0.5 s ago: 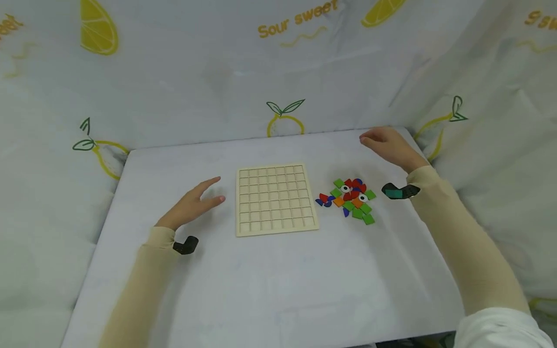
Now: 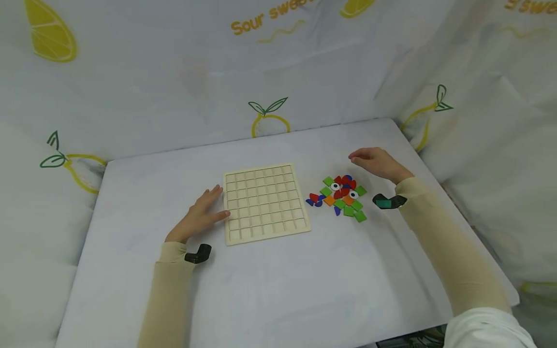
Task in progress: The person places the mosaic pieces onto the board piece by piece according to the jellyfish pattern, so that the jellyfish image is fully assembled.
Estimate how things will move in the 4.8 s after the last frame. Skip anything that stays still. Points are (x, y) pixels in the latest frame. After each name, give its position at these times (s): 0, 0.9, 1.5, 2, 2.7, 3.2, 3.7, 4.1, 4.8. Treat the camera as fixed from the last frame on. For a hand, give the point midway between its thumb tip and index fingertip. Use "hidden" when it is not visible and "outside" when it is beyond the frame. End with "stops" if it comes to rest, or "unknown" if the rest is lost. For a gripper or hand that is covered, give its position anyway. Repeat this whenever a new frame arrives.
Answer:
red quarter-circle mosaic piece: (352, 184) (353, 183) (352, 183) (341, 163) (310, 157) (295, 158) (282, 167) (278, 173) (277, 178)
right hand: (358, 159) (360, 182) (359, 183) (348, 160) (316, 155) (302, 156) (289, 165) (285, 170) (283, 174)

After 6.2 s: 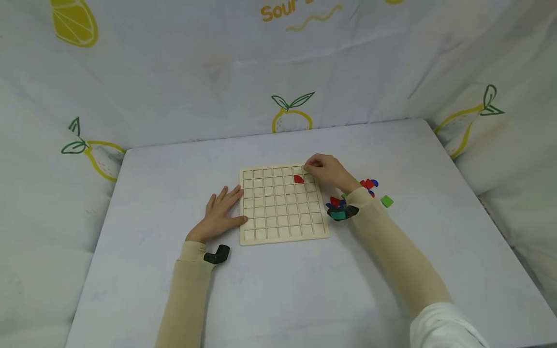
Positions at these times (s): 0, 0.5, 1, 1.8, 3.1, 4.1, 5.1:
green square mosaic piece: (352, 184) (352, 184) (352, 184) (352, 184) (352, 184) (350, 184) (334, 161)
right hand: (312, 168) (339, 165) (364, 170) (380, 177) (379, 182) (358, 185) (341, 161)

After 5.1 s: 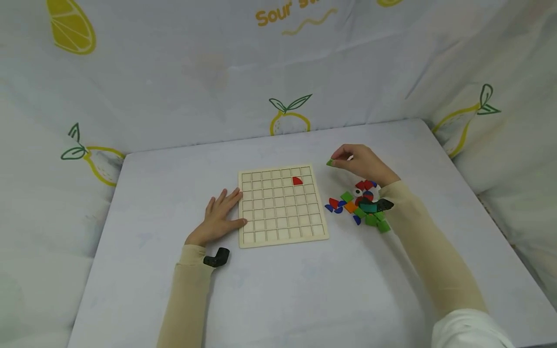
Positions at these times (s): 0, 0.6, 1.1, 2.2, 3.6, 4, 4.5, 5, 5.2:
green square mosaic piece: (332, 162) (311, 156) (296, 163) (286, 181) stops
right hand: (339, 162) (318, 153) (302, 159) (291, 177) (293, 172) (313, 167) (334, 173) (349, 185) (351, 187)

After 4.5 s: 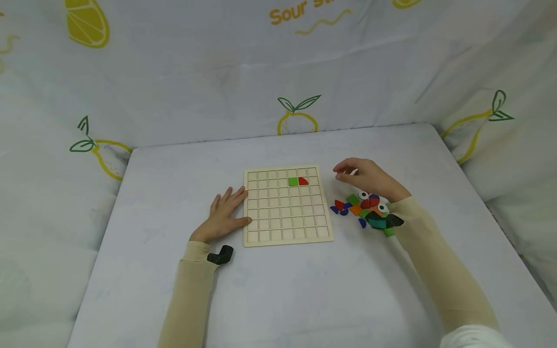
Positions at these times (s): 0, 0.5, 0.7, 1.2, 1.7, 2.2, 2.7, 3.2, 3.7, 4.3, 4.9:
green square mosaic piece: (353, 199) (353, 199) (353, 199) (353, 199) (353, 198) (348, 190) (322, 172) (298, 162) (289, 165) (283, 178) (282, 182)
right hand: (342, 175) (356, 187) (358, 190) (360, 195) (363, 199) (358, 193) (330, 170) (307, 161) (297, 163) (290, 174) (289, 178)

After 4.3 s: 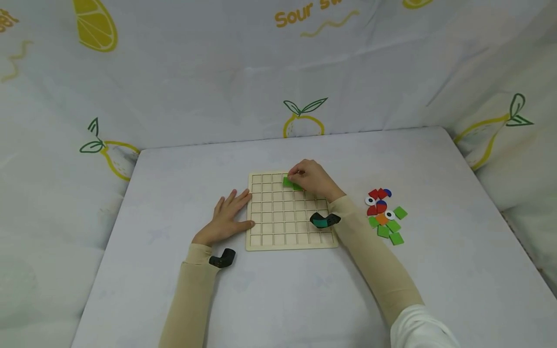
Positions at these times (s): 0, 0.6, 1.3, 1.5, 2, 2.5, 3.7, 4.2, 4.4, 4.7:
right hand: (294, 178) (294, 182) (293, 179) (295, 175) (327, 176) (364, 189) (410, 208) stops

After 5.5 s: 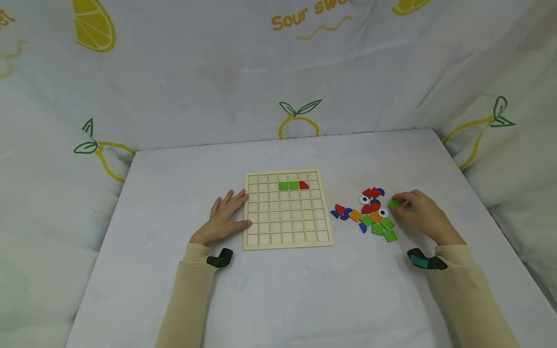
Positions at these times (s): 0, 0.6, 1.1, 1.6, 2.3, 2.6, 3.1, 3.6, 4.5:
green square mosaic piece: (393, 204) (366, 178) (341, 166) (320, 163) (289, 166) (281, 172) (275, 180) (272, 184) (273, 185)
right hand: (400, 205) (372, 180) (346, 168) (325, 163) (295, 168) (286, 174) (279, 182) (276, 186) (277, 186)

